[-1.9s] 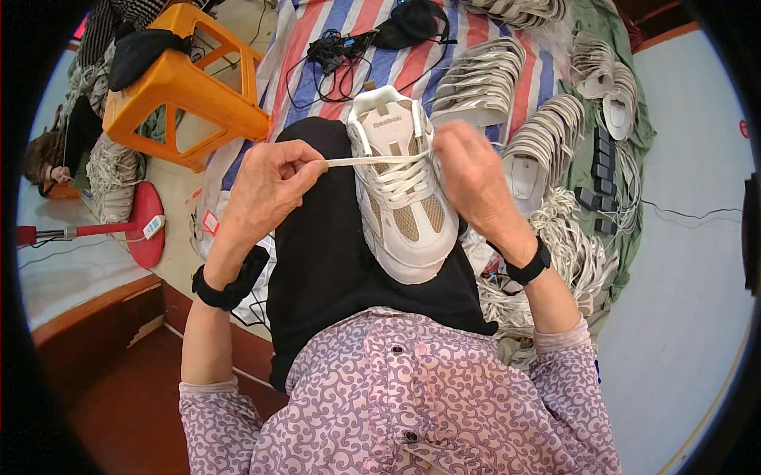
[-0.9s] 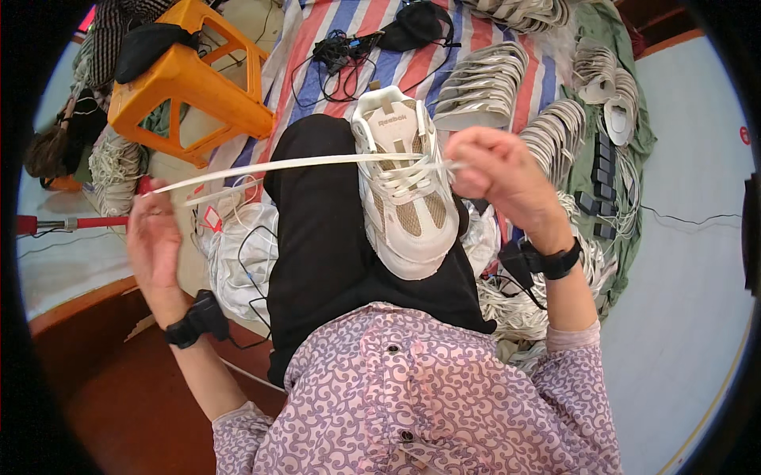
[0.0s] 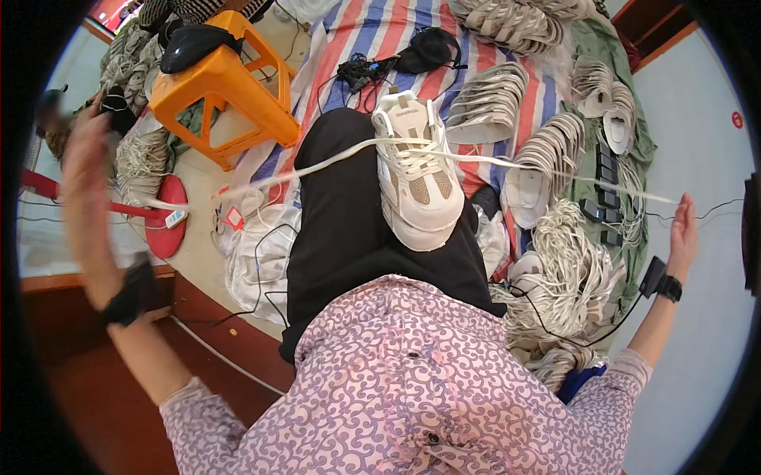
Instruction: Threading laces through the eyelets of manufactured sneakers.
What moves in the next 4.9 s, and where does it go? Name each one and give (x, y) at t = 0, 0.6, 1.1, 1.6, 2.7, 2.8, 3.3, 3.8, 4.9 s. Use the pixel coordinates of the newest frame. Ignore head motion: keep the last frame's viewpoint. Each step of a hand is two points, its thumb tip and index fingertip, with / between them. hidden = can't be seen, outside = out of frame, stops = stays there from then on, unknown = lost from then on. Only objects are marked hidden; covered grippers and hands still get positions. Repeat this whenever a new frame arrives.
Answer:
white flat shoelace: (410, 150) (412, 155) (412, 154) (413, 154) (415, 146) (423, 152) (421, 161) (416, 150) (405, 152)
left hand: (86, 144)/(96, 116) (381, 156)/(373, 163) (378, 153)/(368, 162) (384, 150)/(371, 156) (387, 130)/(389, 130) (413, 125)/(414, 125) (418, 135)/(422, 133) (390, 111)/(391, 108) (275, 136)/(276, 136)
right hand: (692, 208)/(688, 196) (515, 176)/(509, 165) (463, 145)/(458, 142) (442, 141)/(438, 138) (487, 89)/(495, 96) (471, 117)/(471, 124) (435, 145)/(436, 149) (528, 134)/(530, 133) (432, 138)/(426, 136)

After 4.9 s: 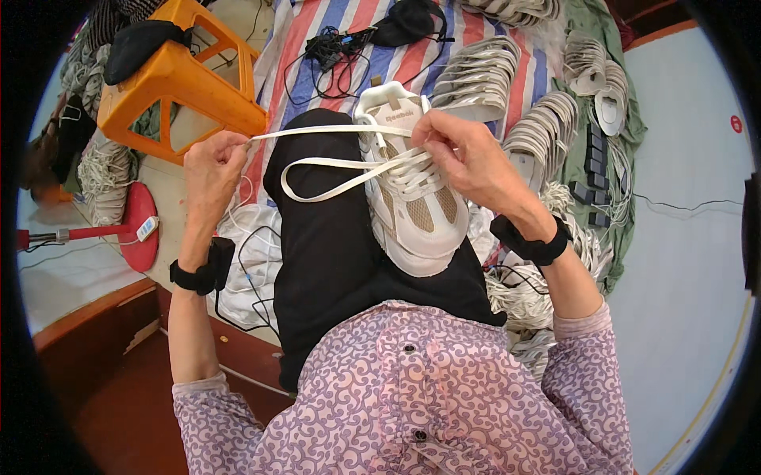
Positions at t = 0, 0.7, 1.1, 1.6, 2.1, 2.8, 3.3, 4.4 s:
white flat shoelace: (397, 160) (399, 156) (403, 155) (402, 158) (407, 155) (410, 152) (410, 151) (424, 148)
left hand: (240, 147)/(241, 146) (86, 220)/(85, 221) (172, 157)/(175, 141) (351, 188)/(353, 180) (362, 184)/(361, 189) (382, 147)/(384, 135) (373, 145)/(365, 141) (414, 152)/(411, 140)
right hand: (431, 147)/(423, 144) (436, 146)/(426, 138) (440, 142)/(440, 134) (430, 133)/(430, 138) (471, 98)/(463, 100) (470, 122)/(464, 104) (437, 136)/(443, 128) (643, 137)/(638, 123)

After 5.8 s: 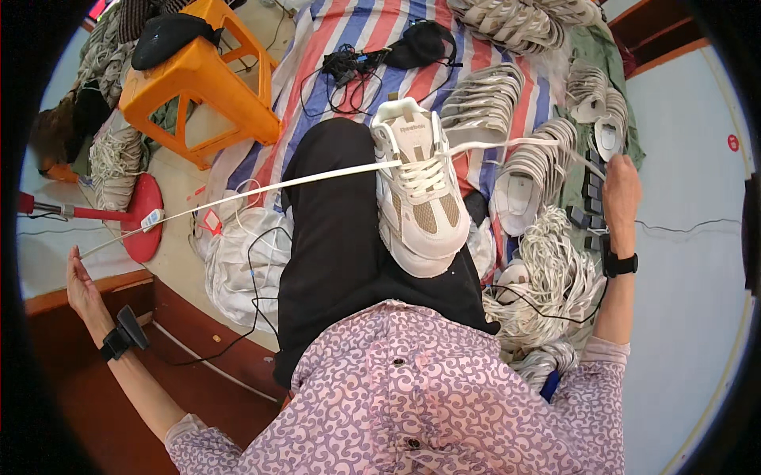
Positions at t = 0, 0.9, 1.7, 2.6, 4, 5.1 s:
left hand: (68, 266)/(69, 253) (202, 225)/(204, 218) (240, 235)/(245, 230) (373, 177)/(384, 184) (225, 180)/(233, 168) (392, 166)/(389, 172)
right hand: (605, 161)/(606, 162) (428, 157)/(424, 155) (423, 151)/(412, 137) (294, 470)/(263, 469) (426, 146)/(426, 142) (411, 249)/(423, 249)

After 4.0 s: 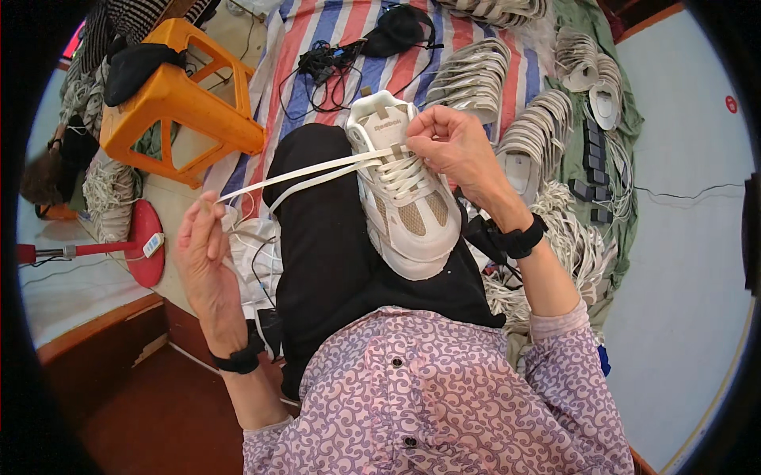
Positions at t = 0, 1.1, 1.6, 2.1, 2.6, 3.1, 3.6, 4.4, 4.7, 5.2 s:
white and beige sneaker upper: (404, 190) (407, 185) (410, 177) (412, 177) (414, 179) (407, 190) (407, 185) (402, 187) (390, 190) (399, 175)
white flat shoelace: (390, 160) (400, 174) (401, 173) (404, 173) (404, 173) (394, 176) (404, 160) (394, 154) (380, 157) (390, 149)
left hand: (205, 206)/(212, 191) (373, 167)/(372, 173) (372, 161)/(357, 164) (378, 153)/(368, 154) (378, 155)/(378, 168) (385, 201)/(383, 188) (383, 165)/(377, 157) (136, 137)/(156, 121) (91, 210)/(92, 197) (366, 158)/(361, 155)
right hand: (409, 141)/(409, 136) (401, 254)/(413, 253) (396, 253)/(410, 251) (396, 249)/(407, 244) (429, 255)/(419, 235) (409, 152)/(404, 144) (462, 124)/(456, 112) (586, 117)/(580, 107) (596, 138)/(592, 133) (415, 153)/(422, 145)

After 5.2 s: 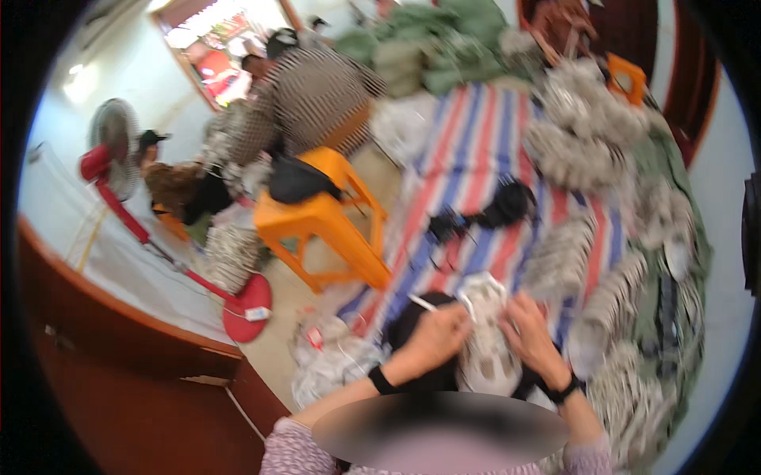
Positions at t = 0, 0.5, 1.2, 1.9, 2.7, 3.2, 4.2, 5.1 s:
white flat shoelace: (485, 318) (493, 330) (494, 324) (482, 332) (489, 328) (487, 328) (484, 338) (490, 327)
left hand: (468, 322)/(465, 319) (483, 322)/(476, 329) (300, 308)/(303, 309) (197, 322)/(202, 318) (437, 316)/(436, 321) (456, 307)/(459, 312) (467, 328)/(459, 334) (474, 329)/(475, 318)
right hand: (502, 323)/(508, 318) (506, 326)/(513, 322) (598, 321)/(597, 325) (686, 348)/(683, 343) (517, 318)/(513, 313) (515, 319)/(511, 314) (485, 320)/(485, 314) (529, 278)/(531, 279)

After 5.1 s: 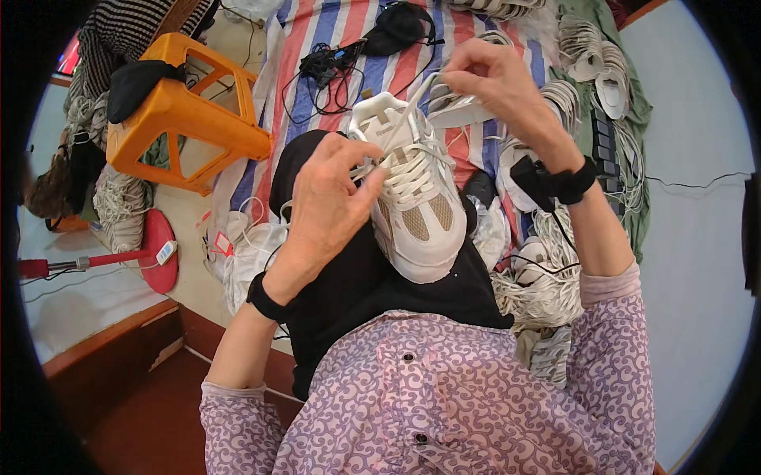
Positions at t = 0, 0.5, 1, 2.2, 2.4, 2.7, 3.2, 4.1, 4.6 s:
white and beige sneaker upper: (410, 192) (411, 190) (425, 186) (413, 194) (409, 192) (406, 189) (411, 187) (405, 195) (395, 267)
white flat shoelace: (400, 164) (399, 161) (416, 152) (406, 164) (399, 158) (395, 152) (401, 151) (381, 153) (375, 216)
left hand: (377, 172)/(374, 156) (362, 183)/(353, 175) (350, 166)/(361, 155) (396, 140)/(393, 143) (357, 132)/(357, 128) (254, 135)/(257, 134) (127, 193)/(128, 190) unknown
right hand: (441, 88)/(444, 91) (507, 41)/(484, 31) outside (429, 157)/(431, 148) (435, 150)/(439, 145) (430, 142)/(433, 141) (440, 137)/(431, 127) (408, 142)/(397, 134) (529, 113)/(509, 90)

